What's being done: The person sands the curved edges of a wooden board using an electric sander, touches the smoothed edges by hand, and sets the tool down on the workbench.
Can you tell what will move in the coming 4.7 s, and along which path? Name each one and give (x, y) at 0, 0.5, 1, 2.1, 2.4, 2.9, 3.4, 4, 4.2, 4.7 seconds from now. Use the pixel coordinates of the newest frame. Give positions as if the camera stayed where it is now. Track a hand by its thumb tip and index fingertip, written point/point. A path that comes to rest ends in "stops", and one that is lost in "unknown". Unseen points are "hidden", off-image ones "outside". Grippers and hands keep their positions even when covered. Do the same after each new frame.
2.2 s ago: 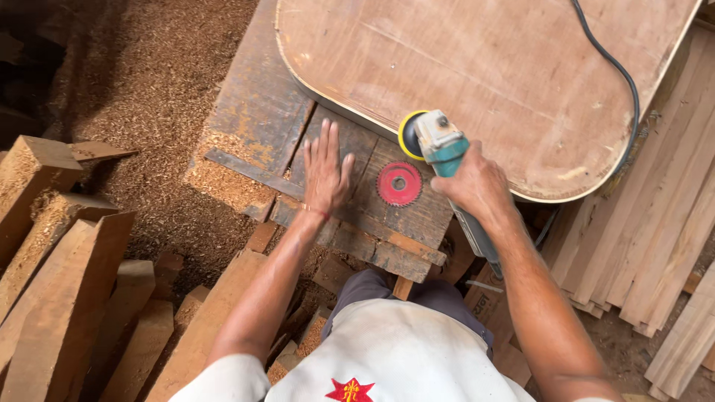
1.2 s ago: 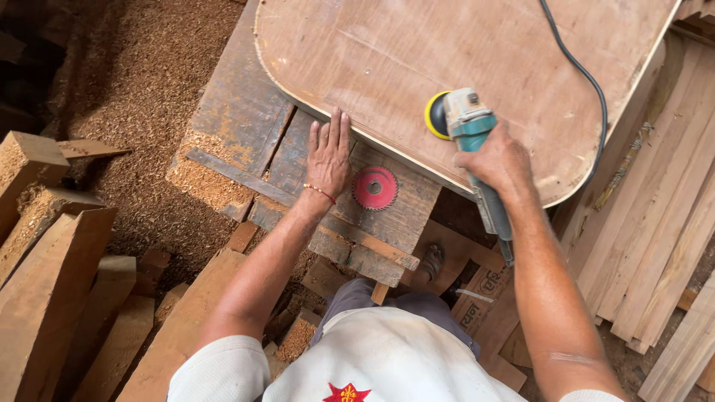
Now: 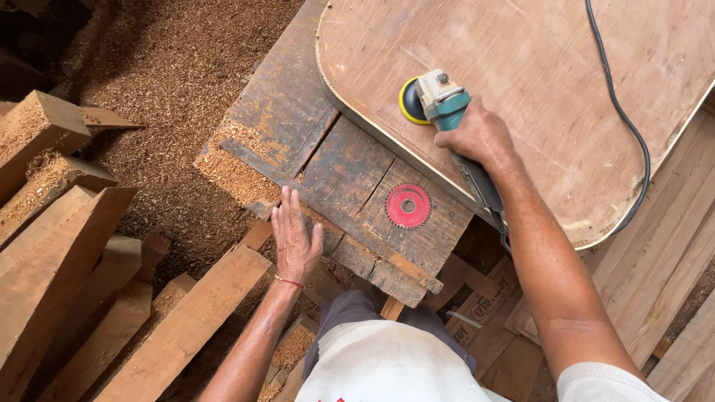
teal electric sander with yellow disc: (448, 111) (449, 107) (458, 89) (579, 189) (553, 186) (507, 105) (501, 97) (567, 230) (589, 243) (570, 253)
left hand: (317, 224)/(291, 190) (324, 222)/(302, 186) (335, 224)/(315, 191) (471, 153)/(465, 109) (450, 110)/(431, 67) (436, 254)/(448, 225) (353, 206)/(350, 174) (460, 151)/(440, 108) (500, 225)/(492, 179) (423, 204)/(461, 181)
right hand: (444, 141)/(477, 107) (442, 142)/(472, 106) (444, 122)/(478, 90) (559, 209)/(598, 197) (536, 209)/(574, 191) (491, 131)/(530, 106) (483, 126)/(516, 107) (552, 253)/(589, 232) (573, 264)/(611, 245) (558, 278)/(592, 253)

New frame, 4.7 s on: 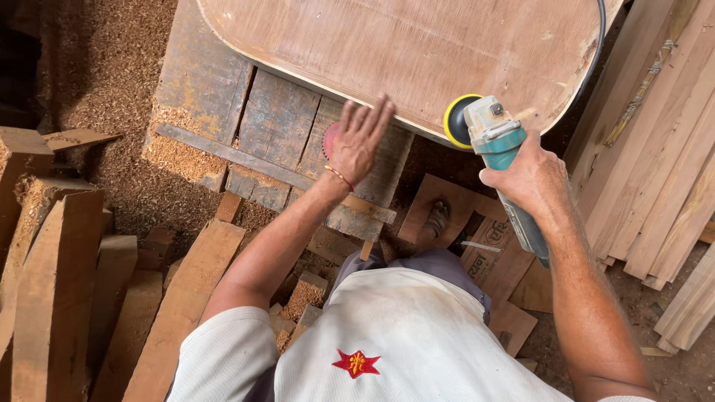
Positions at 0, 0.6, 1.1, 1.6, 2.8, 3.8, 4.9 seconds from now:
teal electric sander with yellow disc: (499, 147) (439, 145) (432, 152) (427, 152) (438, 153) (428, 145) (466, 155)
left hand: (353, 137)/(382, 102) (310, 113)/(313, 65) (310, 116)/(313, 65) (309, 113)/(311, 66) (307, 114)/(314, 68) (303, 110)/(313, 67) (272, 95)/(291, 50)
right hand: (487, 177)/(526, 142) (425, 170)/(468, 135) (415, 175)/(460, 142) (407, 174)/(450, 146) (418, 177)/(467, 148) (408, 169)/(457, 139) (440, 175)/(490, 157)

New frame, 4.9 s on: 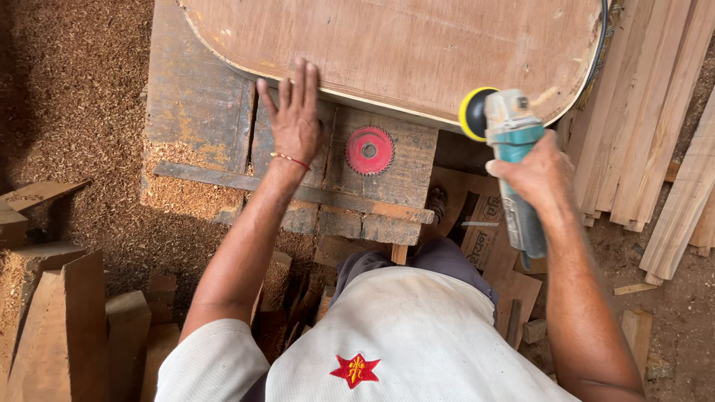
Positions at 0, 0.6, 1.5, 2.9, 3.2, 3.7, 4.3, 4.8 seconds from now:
teal electric sander with yellow disc: (515, 143) (487, 138) (449, 123) (541, 154) (568, 155) (546, 152) (492, 143) (429, 127)
left hand: (291, 113)/(311, 62) (283, 104)/(279, 56) (283, 110)/(279, 60) (290, 102)/(287, 56) (398, 140)/(431, 98) (379, 137)/(400, 94) (299, 148)/(302, 160) (327, 168)/(323, 178)
right hand: (492, 168)/(538, 141) (467, 166)/(508, 131) (436, 152)/(471, 119) (519, 179)/(557, 156) (547, 178)/(588, 154) (528, 179)/(565, 152) (478, 171)/(517, 134) (423, 156)/(455, 119)

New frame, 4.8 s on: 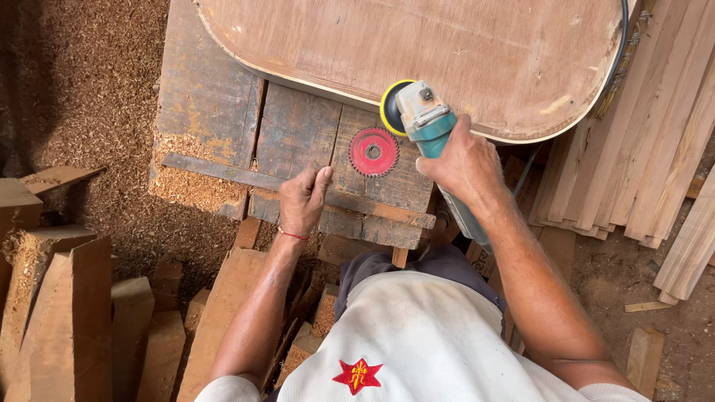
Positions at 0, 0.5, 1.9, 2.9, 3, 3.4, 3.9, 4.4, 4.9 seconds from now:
teal electric sander with yellow disc: (433, 134) (505, 160) (576, 175) (449, 138) (420, 124) (392, 107) (583, 158) outside outside
left hand: (329, 169)/(325, 180) (324, 186)/(323, 176) (433, 113)/(405, 66) (255, 172)/(215, 155) (255, 188)/(216, 173) (318, 178)/(287, 154) (435, 91)/(399, 54) (572, 171)/(564, 123) (573, 167)/(558, 124)
right hand: (426, 163)/(460, 127) (481, 187)/(525, 162) (552, 198)/(596, 171) (439, 166)/(474, 127) (415, 157)/(444, 119) (395, 144)/(423, 96) (571, 185)/(605, 154) outside outside

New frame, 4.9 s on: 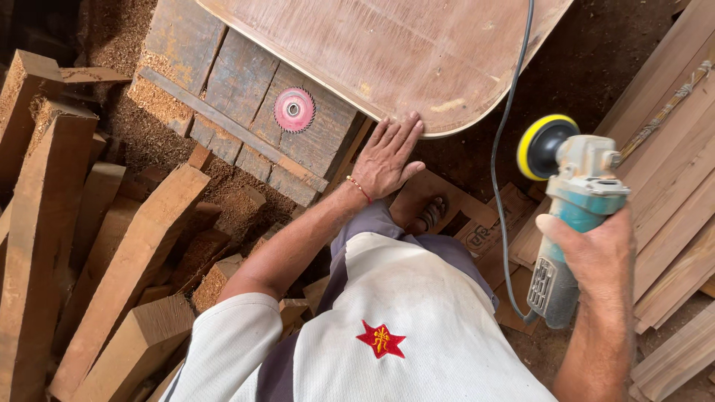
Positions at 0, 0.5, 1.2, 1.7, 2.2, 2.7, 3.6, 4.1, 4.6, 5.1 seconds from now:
teal electric sander with yellow disc: (581, 204) (460, 160) (429, 146) (423, 151) (437, 130) (420, 116) (436, 107) (517, 159) (620, 215) (515, 178)
dark gray power cord: (504, 121) (504, 121) (504, 121) (504, 121) (504, 121) (504, 121) (504, 121) (504, 121) (475, 165) (326, 104)
left hand: (424, 164)/(418, 119) (346, 82)/(327, 50) (285, 169)/(262, 150) (288, 171)/(265, 151) (295, 175)/(277, 153) (301, 176)/(283, 155) (340, 109)/(318, 77) (431, 176)/(436, 131) (485, 177)/(497, 181) (331, 100)/(340, 89)
right hand: (541, 219)/(567, 186) (449, 187)/(482, 154) (418, 170)/(447, 130) (413, 177)/(442, 138) (423, 159)/(462, 122) (410, 144)/(445, 103) (422, 138)/(461, 101) (480, 174)/(507, 138) (583, 221)/(614, 201) (477, 187)/(518, 158)

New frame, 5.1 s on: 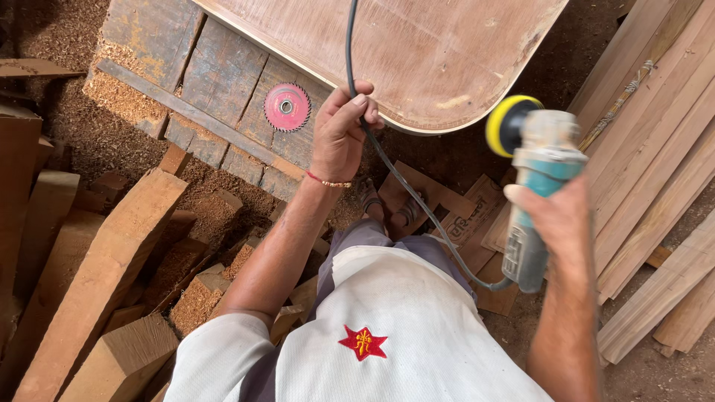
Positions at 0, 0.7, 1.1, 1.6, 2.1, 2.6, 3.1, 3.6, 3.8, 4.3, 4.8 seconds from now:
teal electric sander with yellow disc: (545, 176) (506, 140) (634, 169) outside outside outside outside outside outside outside outside
dark gray power cord: (357, 103) (357, 110) (450, 20) stops
left hand: (360, 99)/(369, 87) (368, 119)/(361, 105) (434, 141)/(434, 98) (500, 115)/(514, 67) (519, 76)/(522, 46) outside outside outside outside outside outside
right hand: (509, 186)/(544, 156) (487, 163)/(528, 138) (601, 171)/(620, 153) (698, 230)/(707, 219) outside outside outside outside outside outside outside

